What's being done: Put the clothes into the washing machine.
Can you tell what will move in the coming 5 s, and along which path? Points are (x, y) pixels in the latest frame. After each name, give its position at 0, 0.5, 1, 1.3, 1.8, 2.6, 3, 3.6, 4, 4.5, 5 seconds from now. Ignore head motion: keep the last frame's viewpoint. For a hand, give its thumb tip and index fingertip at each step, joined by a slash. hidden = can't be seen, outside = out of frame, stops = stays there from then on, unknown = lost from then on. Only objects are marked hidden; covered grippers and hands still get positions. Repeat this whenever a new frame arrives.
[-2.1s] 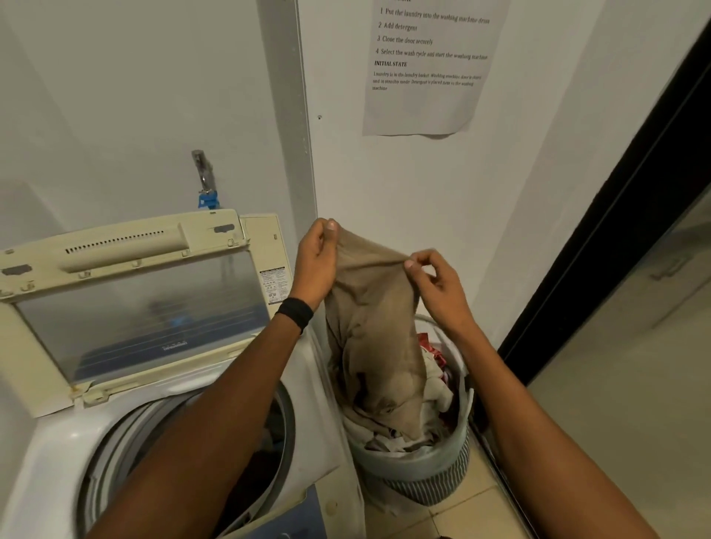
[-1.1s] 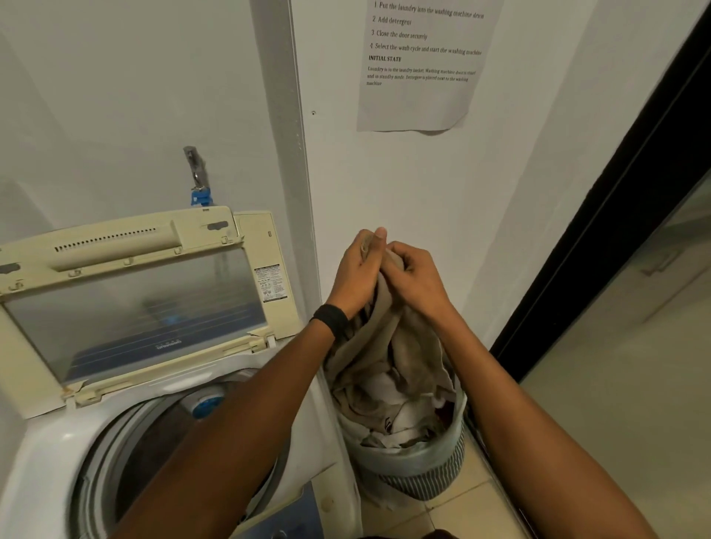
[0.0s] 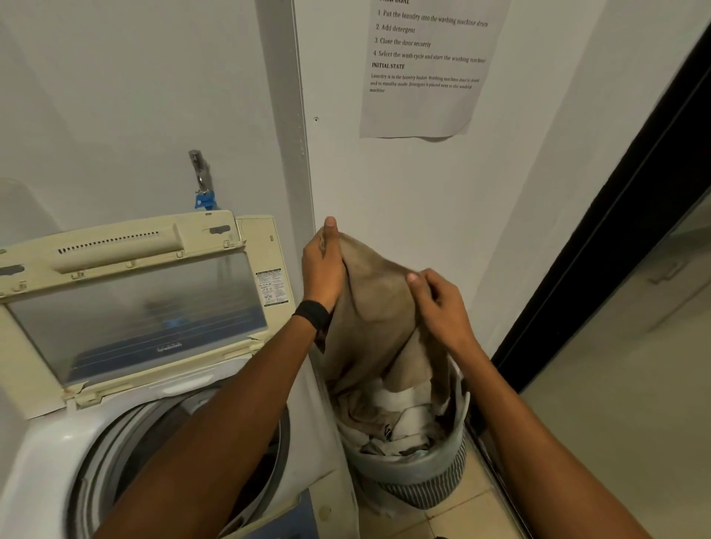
tan brown cloth: (378, 317) (372, 327) (379, 330) (372, 311) (373, 352) (399, 318) (377, 288) (211, 310) (155, 469) (212, 443) (212, 443)
left hand: (332, 220)/(338, 250) (333, 213)/(335, 246) (382, 232)/(373, 250) (335, 218)/(332, 236) (374, 215)/(377, 238) (397, 232)/(404, 231) (353, 212)/(360, 227) (218, 311)/(204, 314) (146, 432)/(156, 412) (228, 380)/(229, 369) (353, 369)/(354, 362)
right hand: (410, 274)/(411, 297) (380, 288)/(397, 311) (377, 248)/(379, 269) (410, 265)/(409, 272) (368, 261)/(383, 232) (399, 240)/(404, 235) (381, 326)/(384, 304) (245, 319)/(254, 297) (191, 426)/(193, 396) (249, 382)/(250, 375) (376, 353)/(376, 352)

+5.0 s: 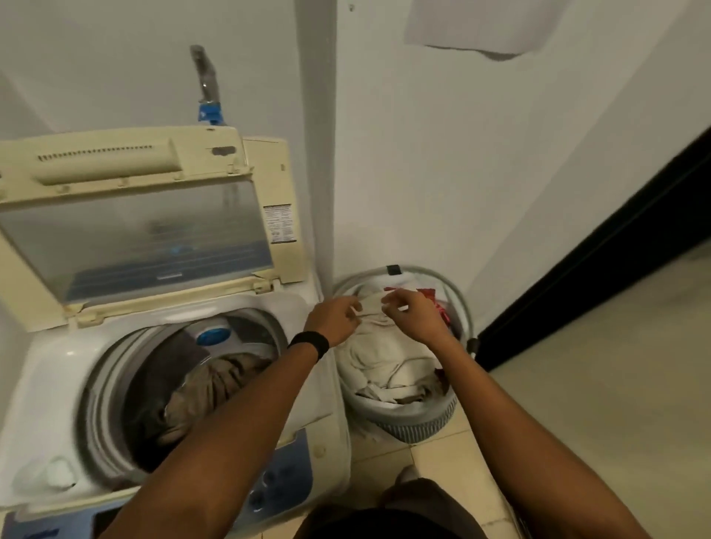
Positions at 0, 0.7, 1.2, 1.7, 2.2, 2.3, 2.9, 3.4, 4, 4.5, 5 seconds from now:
large off-white sheet: (383, 356) (391, 340) (392, 344) (405, 340) (415, 340) (411, 341) (412, 332) (405, 330) (432, 333) (416, 343) (415, 307)
left hand: (358, 319)/(361, 312) (346, 334)/(346, 333) (377, 321)/(376, 321) (413, 296)/(408, 289) (391, 270)/(380, 284) (391, 262)/(378, 280) (375, 266)/(373, 266) (373, 221)/(350, 231) (403, 320)/(404, 298) (405, 228)/(404, 234) (367, 281)/(366, 276)
right hand: (384, 306)/(385, 304) (410, 340)/(407, 334) (397, 346)/(399, 325) (439, 280)/(436, 290) (444, 263)/(465, 251) (419, 279)/(449, 252) (465, 248)/(460, 231) (468, 251)/(467, 255) (468, 221)/(459, 221) (395, 302)/(412, 224) (434, 204)/(423, 197)

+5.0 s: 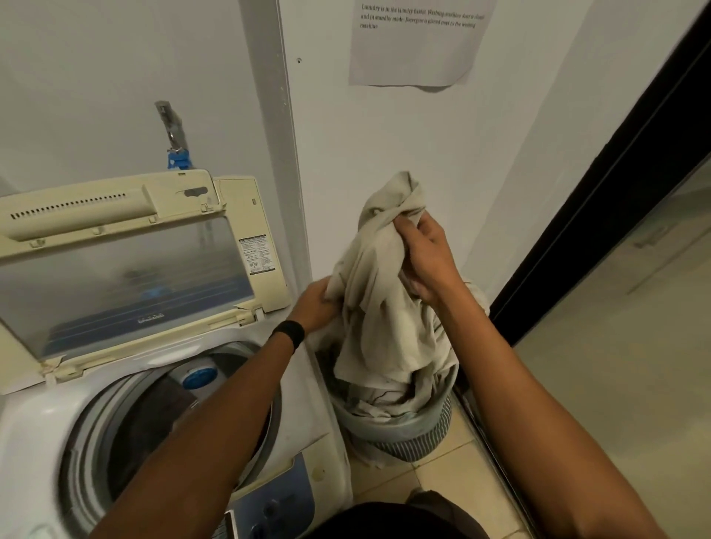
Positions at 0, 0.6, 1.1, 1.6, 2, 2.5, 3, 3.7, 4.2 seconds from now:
large off-white sheet: (387, 306) (364, 322) (371, 324) (386, 326) (385, 323) (387, 326) (379, 322) (389, 319) (375, 326)
left hand: (347, 297)/(347, 294) (332, 235)/(334, 244) (338, 250)/(317, 239) (356, 241)/(360, 241) (370, 214)/(345, 238) (374, 272)/(358, 279) (393, 240)/(376, 237) (348, 288)/(338, 294) (380, 239)/(372, 236)
right hand: (398, 218)/(388, 213) (351, 331)/(367, 296) (404, 289)/(400, 286) (395, 249)/(403, 244) (396, 277)/(403, 216) (410, 206)/(415, 215) (398, 235)/(394, 223) (449, 210)/(446, 224) (366, 247)/(365, 237)

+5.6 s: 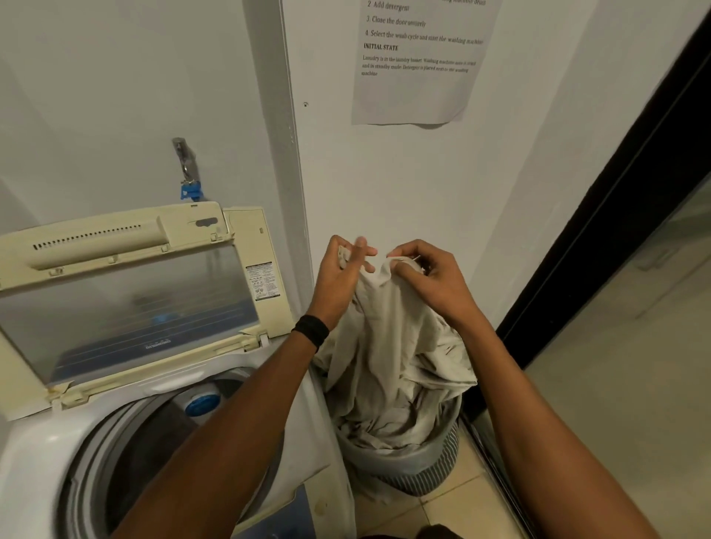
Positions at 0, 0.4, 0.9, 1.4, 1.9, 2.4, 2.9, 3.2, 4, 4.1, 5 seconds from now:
large off-white sheet: (391, 350) (384, 356) (382, 353) (392, 353) (424, 369) (439, 363) (420, 357) (431, 370) (431, 369) (428, 364) (427, 370)
left hand: (364, 237)/(359, 256) (338, 232)/(336, 242) (351, 235)/(341, 237) (345, 252)/(342, 254) (396, 269)/(391, 295) (418, 293)/(397, 299) (358, 279)/(353, 286) (418, 303)/(410, 308) (388, 280)/(393, 304) (366, 273)/(376, 298) (380, 275)/(382, 297)
right hand: (396, 263)/(392, 260) (373, 291)/(375, 274) (402, 291)/(394, 284) (416, 294)/(412, 296) (406, 299)/(411, 300) (437, 297)/(445, 315) (436, 340)/(426, 333) (414, 304)/(427, 313) (408, 318)/(423, 328) (414, 326)/(434, 331) (411, 320)/(420, 321)

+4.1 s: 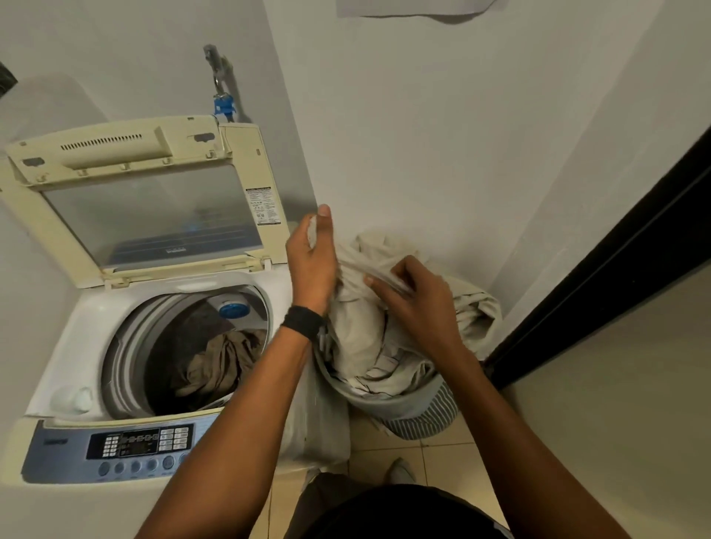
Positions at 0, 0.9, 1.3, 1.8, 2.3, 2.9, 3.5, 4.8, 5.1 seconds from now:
large off-white sheet: (375, 320) (374, 326) (380, 322) (372, 322) (381, 300) (366, 293) (370, 310) (379, 295) (365, 303)
left hand: (327, 210)/(329, 238) (337, 213)/(340, 239) (351, 211)/(352, 221) (335, 203)/(332, 235) (315, 183)/(328, 201) (279, 181)/(281, 201) (330, 190)/(328, 220) (338, 193)/(344, 200) (326, 190)/(323, 216)
right hand: (371, 277)/(397, 288) (374, 270)/(388, 273) (396, 245)/(404, 262) (379, 271)/(390, 274) (402, 176)/(399, 173) (395, 254)/(401, 269) (363, 227)/(368, 215) (395, 188)/(388, 205) (373, 240)/(372, 223)

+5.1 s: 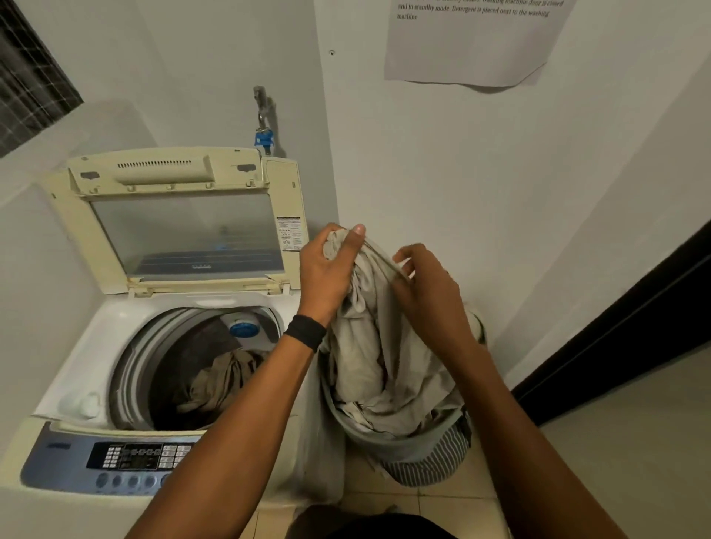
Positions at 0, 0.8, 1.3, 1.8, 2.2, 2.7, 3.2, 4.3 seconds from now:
large off-white sheet: (383, 339) (390, 342) (395, 311) (396, 324) (407, 318) (399, 327) (401, 332) (399, 288)
left hand: (358, 229)/(352, 252) (395, 246)/(390, 248) (316, 192)/(311, 205) (386, 233)/(363, 236) (350, 223)/(331, 217) (351, 228)/(347, 228) (395, 227)/(385, 204) (384, 212)/(361, 173)
right hand: (396, 278)/(397, 263) (393, 244)/(406, 246) (484, 285)/(476, 266) (389, 235)/(396, 224) (465, 244)/(463, 248) (395, 270)/(409, 262) (390, 230)/(374, 232) (400, 214)/(426, 182)

